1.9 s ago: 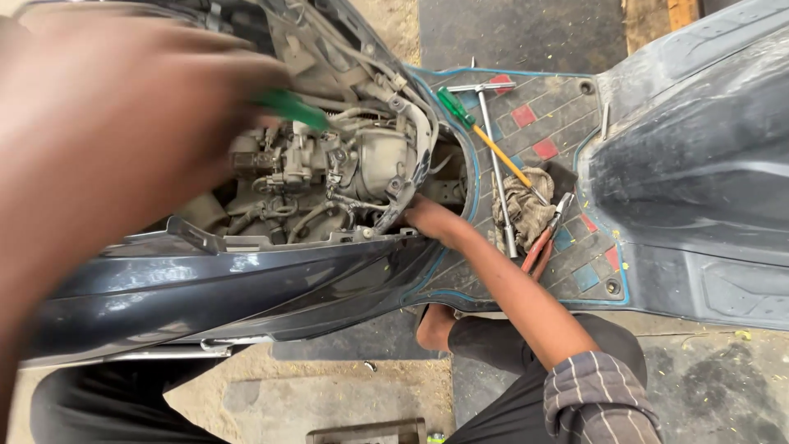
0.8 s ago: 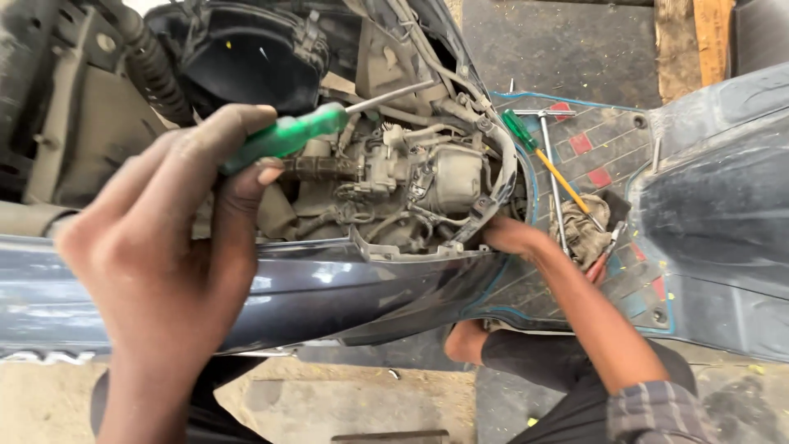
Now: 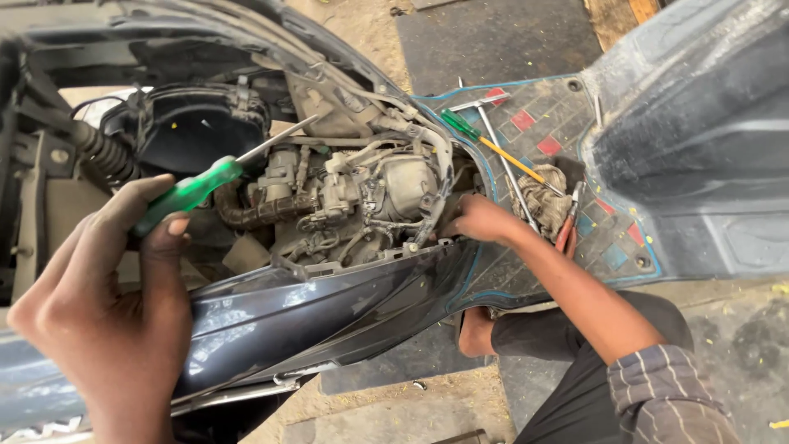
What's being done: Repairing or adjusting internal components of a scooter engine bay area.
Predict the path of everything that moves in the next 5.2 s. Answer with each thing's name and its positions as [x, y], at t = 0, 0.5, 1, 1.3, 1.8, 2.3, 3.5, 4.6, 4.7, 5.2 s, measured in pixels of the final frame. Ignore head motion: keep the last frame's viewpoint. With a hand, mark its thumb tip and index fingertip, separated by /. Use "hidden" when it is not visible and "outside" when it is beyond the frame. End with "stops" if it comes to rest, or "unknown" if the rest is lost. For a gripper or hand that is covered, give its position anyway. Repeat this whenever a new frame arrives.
green-handled screwdriver with steel shaft: [227, 170] [224, 169] [418, 232] [490, 255] [508, 258] [514, 258] stops
silver tubular socket spanner: hidden [479, 202] [552, 187] [557, 190] [558, 192] [558, 188] [541, 190] stops
right hand: [445, 233]/[444, 228] [502, 205]/[504, 200] [576, 176]/[575, 175] [575, 187]/[574, 177] [559, 179]/[572, 176] [554, 173]/[564, 168] [540, 183]/[552, 184] stops

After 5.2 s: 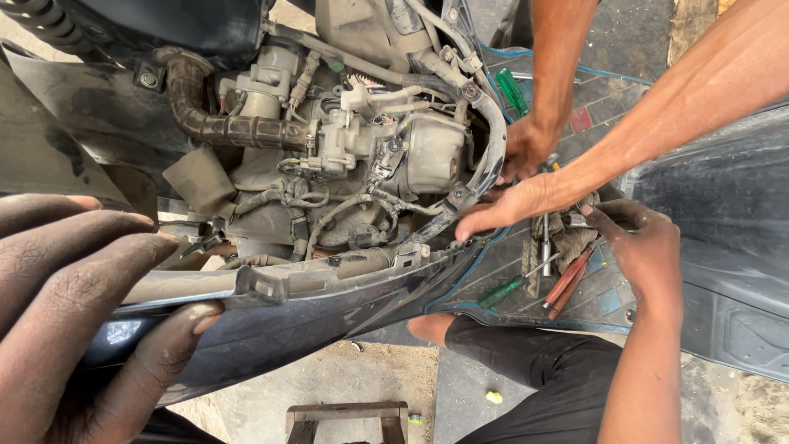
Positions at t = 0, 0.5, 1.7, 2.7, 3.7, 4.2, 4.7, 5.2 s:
left hand: [213, 313]/[168, 234] [211, 315]/[169, 236] [206, 310]/[165, 249] [202, 298]/[164, 236] [211, 304]/[165, 240] [205, 315]/[159, 241] stops
right hand: [587, 212]/[597, 210] [584, 211]/[596, 210] [574, 209]/[586, 199] [575, 208]/[586, 202] stops

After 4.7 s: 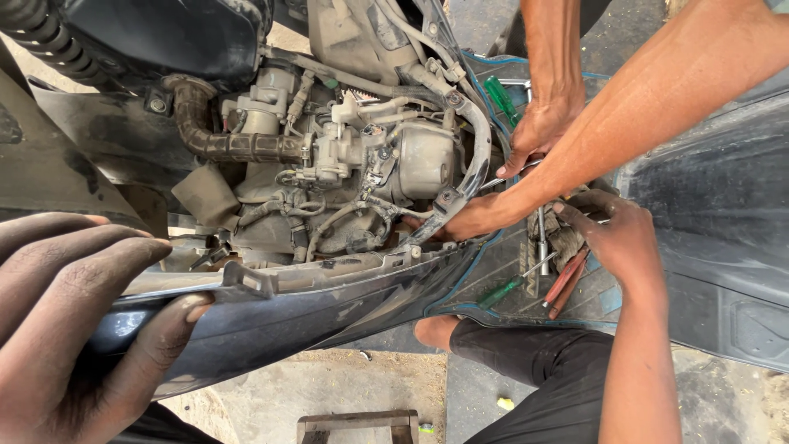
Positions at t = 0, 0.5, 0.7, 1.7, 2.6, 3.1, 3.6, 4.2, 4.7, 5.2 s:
left hand: [203, 306]/[158, 243] [202, 307]/[161, 243] [204, 310]/[161, 245] [202, 310]/[160, 245] [203, 306]/[162, 239] [205, 305]/[165, 243] [206, 306]/[167, 244] [215, 306]/[176, 242] [208, 334]/[168, 257] [211, 337]/[172, 257]
right hand: [561, 210]/[573, 203] [563, 212]/[575, 204] [559, 212]/[574, 203] [558, 214]/[574, 207] [560, 213]/[574, 207] [558, 213]/[575, 207] [548, 217]/[560, 210] [491, 249]/[491, 221] [491, 244]/[491, 217] [492, 239]/[493, 222]

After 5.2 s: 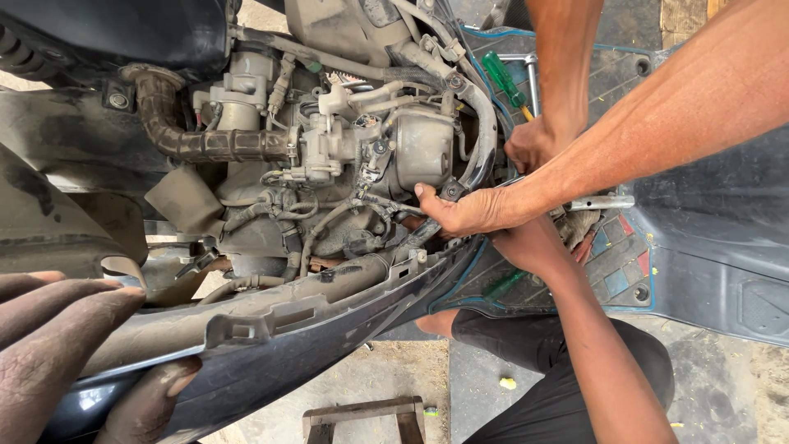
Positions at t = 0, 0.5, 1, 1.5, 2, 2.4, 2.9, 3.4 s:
left hand: [194, 378]/[138, 293] [183, 370]/[124, 296] [187, 368]/[130, 290] [185, 367]/[126, 287] [186, 375]/[124, 322] [188, 376]/[121, 323] [173, 380]/[125, 310] [182, 379]/[120, 316]

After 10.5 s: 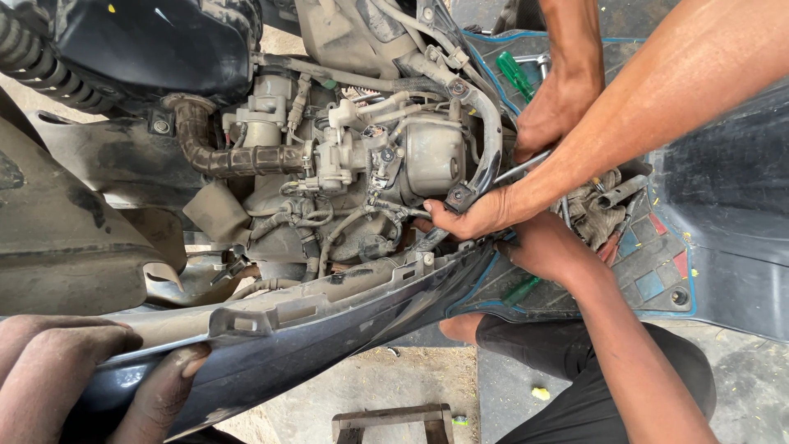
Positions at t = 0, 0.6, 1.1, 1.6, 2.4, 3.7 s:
right hand: [502, 250]/[503, 223] [502, 251]/[502, 219] [511, 260]/[510, 226] [602, 256]/[604, 219] [607, 241]/[611, 227] [600, 240]/[611, 227]

